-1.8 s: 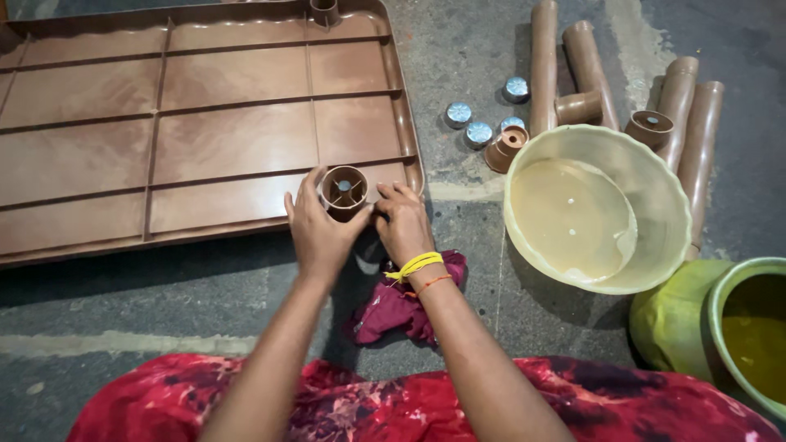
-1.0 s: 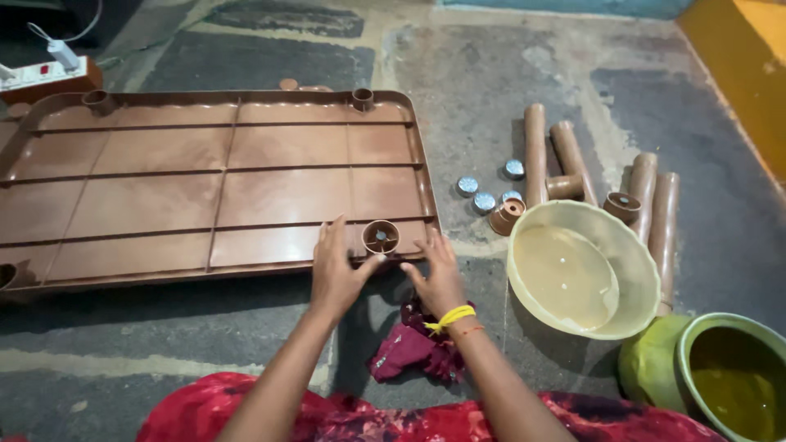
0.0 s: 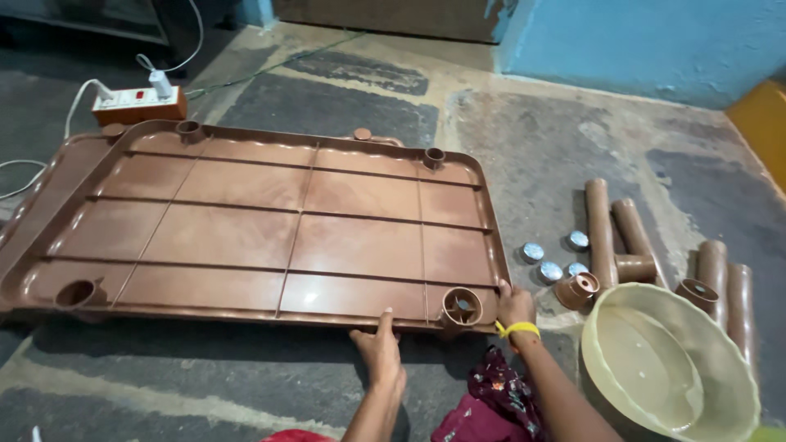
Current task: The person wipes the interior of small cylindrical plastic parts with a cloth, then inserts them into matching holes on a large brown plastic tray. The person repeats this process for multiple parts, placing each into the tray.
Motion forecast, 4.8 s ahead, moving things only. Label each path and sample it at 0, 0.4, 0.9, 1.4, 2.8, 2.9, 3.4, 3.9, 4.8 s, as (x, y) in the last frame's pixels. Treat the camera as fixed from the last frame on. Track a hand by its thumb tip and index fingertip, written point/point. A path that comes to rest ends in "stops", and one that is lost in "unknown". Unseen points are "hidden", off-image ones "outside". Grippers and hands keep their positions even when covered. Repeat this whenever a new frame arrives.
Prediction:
large brown ribbed plastic tray: (297, 219) (307, 205) (365, 188) (363, 191) (361, 204) (355, 208) stops
short brown cylindrical plastic foot: (577, 290) (577, 290) (577, 290) (577, 290) (577, 290) (577, 290) (577, 290) (523, 303) (426, 327)
short brown cylindrical plastic foot: (461, 309) (455, 323) (423, 339) (350, 320) (236, 303) stops
left hand: (388, 310)/(366, 314) (364, 310)/(357, 304) (339, 281)/(349, 272) (324, 265)/(295, 267) (305, 298)/(264, 272) (337, 297)/(302, 263) (451, 329)/(446, 293) (455, 313)/(446, 288) (446, 340)/(437, 325)
right hand: (502, 281)/(505, 291) (514, 295)/(510, 308) (510, 346)/(503, 359) (423, 364)/(426, 364) (330, 379)/(356, 365) (356, 352)/(370, 345) (538, 270)/(546, 264) (565, 259)/(568, 251) (529, 361)/(535, 349)

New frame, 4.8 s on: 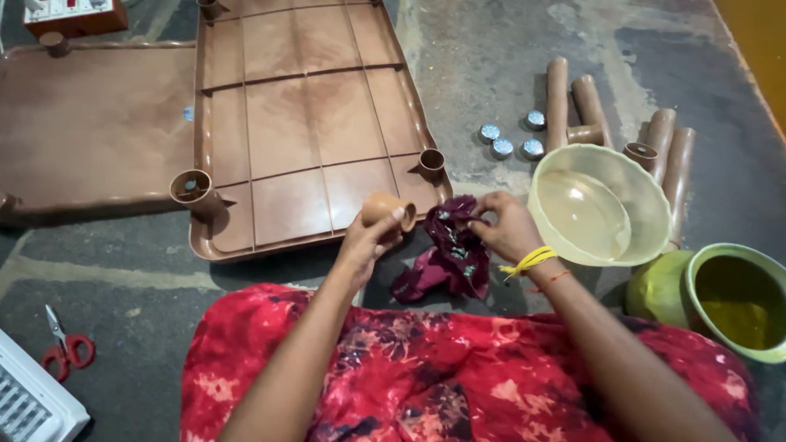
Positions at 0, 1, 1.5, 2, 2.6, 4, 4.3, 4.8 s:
maroon patterned cloth: (450, 252) (428, 260) (446, 246) (456, 223) (481, 231) (444, 251) (442, 261) (447, 264)
short brown cylindrical plastic foot: (388, 212) (395, 210) (398, 216) (391, 215) hidden hidden (419, 197) (432, 211)
left hand: (398, 212)/(393, 204) (409, 189)/(411, 182) (401, 192)/(399, 184) (401, 187)/(394, 184) (438, 162)/(438, 178) (434, 173)/(441, 185) (475, 199)/(457, 183) (494, 225)/(475, 177)
right hand: (474, 226)/(479, 215) (444, 225)/(435, 191) (466, 208)/(463, 194) (425, 219)/(421, 187) (471, 199)/(467, 180) (464, 206)/(462, 182) (471, 189)/(454, 188) (469, 196)/(455, 206)

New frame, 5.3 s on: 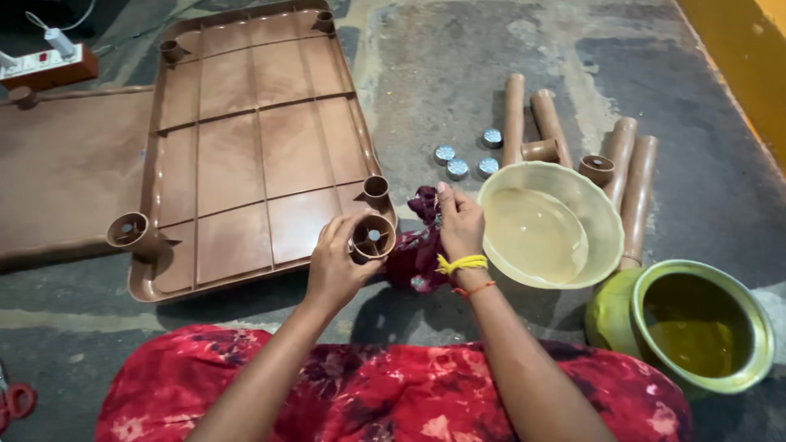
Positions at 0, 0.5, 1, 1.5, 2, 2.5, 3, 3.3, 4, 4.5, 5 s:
maroon patterned cloth: (418, 248) (394, 259) (377, 263) (367, 282) (368, 285) (371, 283) (352, 268) (353, 290) (357, 276) (362, 265) (380, 277)
short brown cylindrical plastic foot: (371, 237) (365, 232) (346, 222) (348, 225) (337, 238) (334, 231) (345, 235) (354, 238) (351, 233) (340, 236) (345, 241)
left hand: (380, 259)/(369, 213) (376, 254)/(349, 193) (358, 244)/(346, 197) (331, 202)/(339, 201) (317, 211)/(330, 218) (312, 210)/(323, 212) (326, 215)/(339, 217) (330, 215)/(344, 220) (324, 209)/(340, 219) (320, 214)/(334, 220) (322, 220)/(336, 226)
right hand: (438, 186)/(432, 201) (385, 234)/(386, 223) (371, 243)/(365, 217) (362, 243)/(360, 227) (351, 248)/(351, 235) (369, 242)/(364, 241) (337, 248)/(330, 230) (339, 253)/(339, 234) (354, 247)/(349, 235) (346, 259)/(354, 214) (356, 256)/(363, 207)

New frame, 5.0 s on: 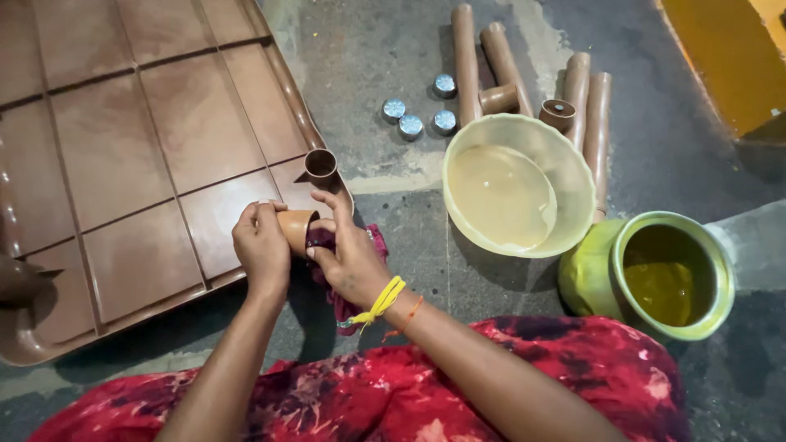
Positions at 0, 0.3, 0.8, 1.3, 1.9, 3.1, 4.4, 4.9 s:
maroon patterned cloth: (350, 276) (339, 273) (340, 270) (325, 277) (332, 277) (331, 278) (347, 270) (347, 266)
short brown cylindrical plastic foot: (297, 231) (272, 220) (291, 232) (294, 230) (312, 233) (305, 216) (302, 219) (310, 223)
left hand: (264, 209)/(282, 214) (236, 206)/(254, 206) (274, 207)/(287, 210) (278, 210)/(296, 210) (277, 211)/(297, 217) (263, 188)/(306, 215) (262, 194)/(298, 216) (266, 194)/(305, 226)
right hand: (316, 253)/(318, 194) (331, 233)/(326, 181) (330, 234)/(320, 215) (323, 230)/(312, 211) (323, 228)/(332, 194) (322, 235)/(332, 209) (322, 229)/(317, 214) (329, 227)/(334, 207)

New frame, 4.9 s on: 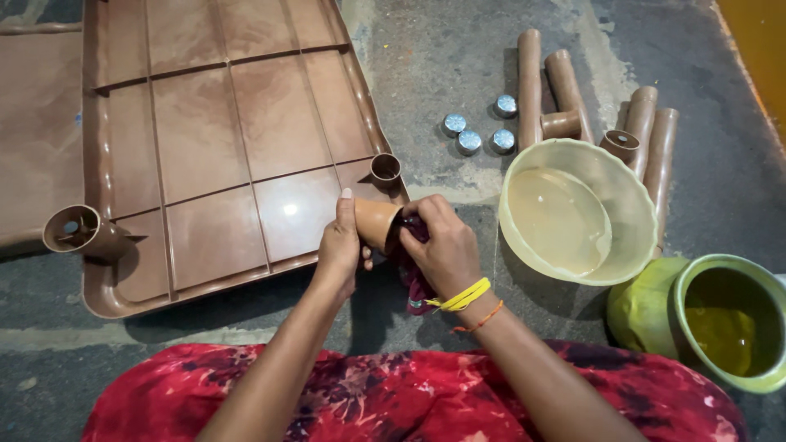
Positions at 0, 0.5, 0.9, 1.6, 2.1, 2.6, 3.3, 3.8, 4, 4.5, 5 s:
maroon patterned cloth: (414, 268) (404, 282) (409, 267) (411, 252) (415, 287) (396, 306) (397, 271) (424, 256) (405, 278) (406, 277) (413, 275)
short brown cylindrical plastic foot: (377, 223) (336, 204) (371, 221) (369, 217) (377, 224) (341, 200) (386, 209) (363, 209) (377, 211) (378, 207) (386, 204)
left hand: (343, 191)/(371, 226) (302, 187)/(333, 202) (340, 202)/(368, 218) (334, 200)/(365, 218) (342, 197)/(370, 227) (307, 180)/(341, 203) (357, 194)/(383, 218) (330, 199)/(358, 215) (346, 196)/(375, 216) (357, 196)/(361, 194) (379, 207)/(372, 189)
right hand: (402, 229)/(409, 211) (391, 238)/(395, 224) (401, 218)/(405, 208) (415, 211)/(425, 197) (405, 241)/(403, 225) (382, 256)/(376, 249) (393, 238)/(391, 223) (437, 204)/(437, 195) (403, 222)/(401, 211) (408, 229)/(407, 223) (420, 218)/(416, 214)

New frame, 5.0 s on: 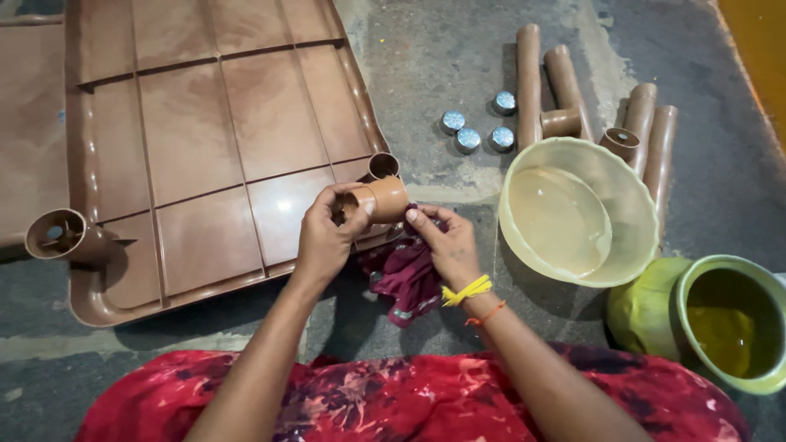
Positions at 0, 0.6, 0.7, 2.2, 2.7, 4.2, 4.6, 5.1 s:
maroon patterned cloth: (408, 274) (407, 271) (410, 273) (413, 262) (421, 261) (418, 258) (408, 252) (416, 257)
short brown cylindrical plastic foot: (378, 201) (381, 208) (381, 210) (391, 214) (389, 226) (381, 219) (388, 225) (393, 230)
left hand: (371, 205)/(363, 186) (376, 224)/(365, 186) (373, 234)/(370, 193) (396, 224)/(345, 156) (405, 239)/(372, 156) (396, 239)/(352, 158) (395, 242)/(379, 167) (395, 245)/(384, 171)
right hand: (414, 215)/(409, 211) (415, 209)/(410, 210) (413, 215)/(409, 217) (424, 202)/(419, 199) (407, 221)/(409, 213) (399, 225)/(408, 203) (404, 222)/(415, 203) (405, 216)/(428, 195)

